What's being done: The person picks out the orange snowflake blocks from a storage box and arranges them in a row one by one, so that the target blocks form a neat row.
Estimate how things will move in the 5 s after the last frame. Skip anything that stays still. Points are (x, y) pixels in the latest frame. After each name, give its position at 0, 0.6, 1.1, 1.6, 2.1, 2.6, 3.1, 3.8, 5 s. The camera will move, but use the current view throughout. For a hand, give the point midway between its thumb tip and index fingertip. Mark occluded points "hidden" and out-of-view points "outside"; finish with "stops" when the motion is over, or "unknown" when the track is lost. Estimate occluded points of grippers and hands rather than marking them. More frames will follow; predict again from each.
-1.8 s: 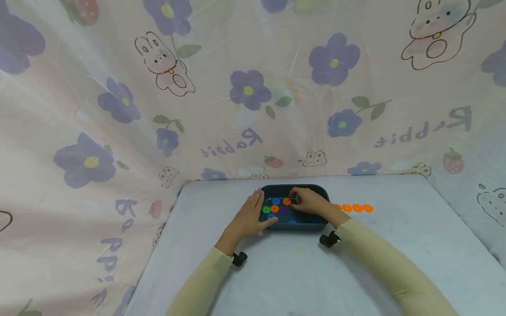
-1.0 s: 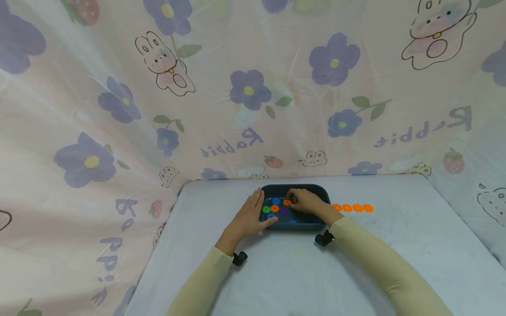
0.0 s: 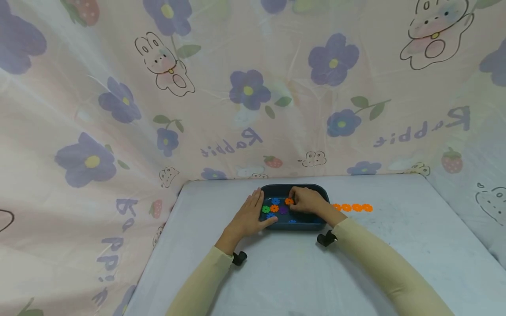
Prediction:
orange snowflake block: (289, 201) (298, 198) (315, 193) (335, 192) (354, 193) (368, 198) (376, 204) (378, 206) hidden
right hand: (293, 204) (302, 201) (320, 197) (340, 196) (358, 197) (372, 202) (383, 208) (385, 209) (334, 193)

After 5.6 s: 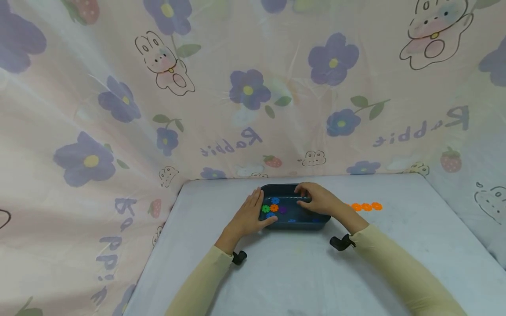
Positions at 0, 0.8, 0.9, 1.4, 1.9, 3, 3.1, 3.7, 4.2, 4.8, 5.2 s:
orange snowflake block: (274, 208) (274, 208) (274, 208) (274, 208) (274, 208) (286, 201) (288, 201) (310, 195) (332, 194) (357, 197) (371, 198)
right hand: (299, 199) (279, 207) (278, 208) (275, 210) (277, 209) (290, 204) (292, 204) (315, 199) (337, 198) (362, 200) (376, 202)

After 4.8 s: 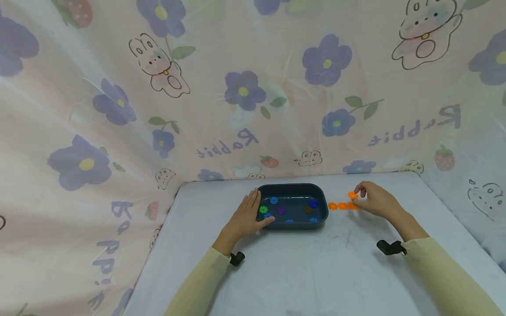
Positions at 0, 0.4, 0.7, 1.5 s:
orange snowflake block: (353, 196) (367, 197) (376, 199) (384, 203)
right hand: (358, 199) (372, 201) (383, 203) (392, 207)

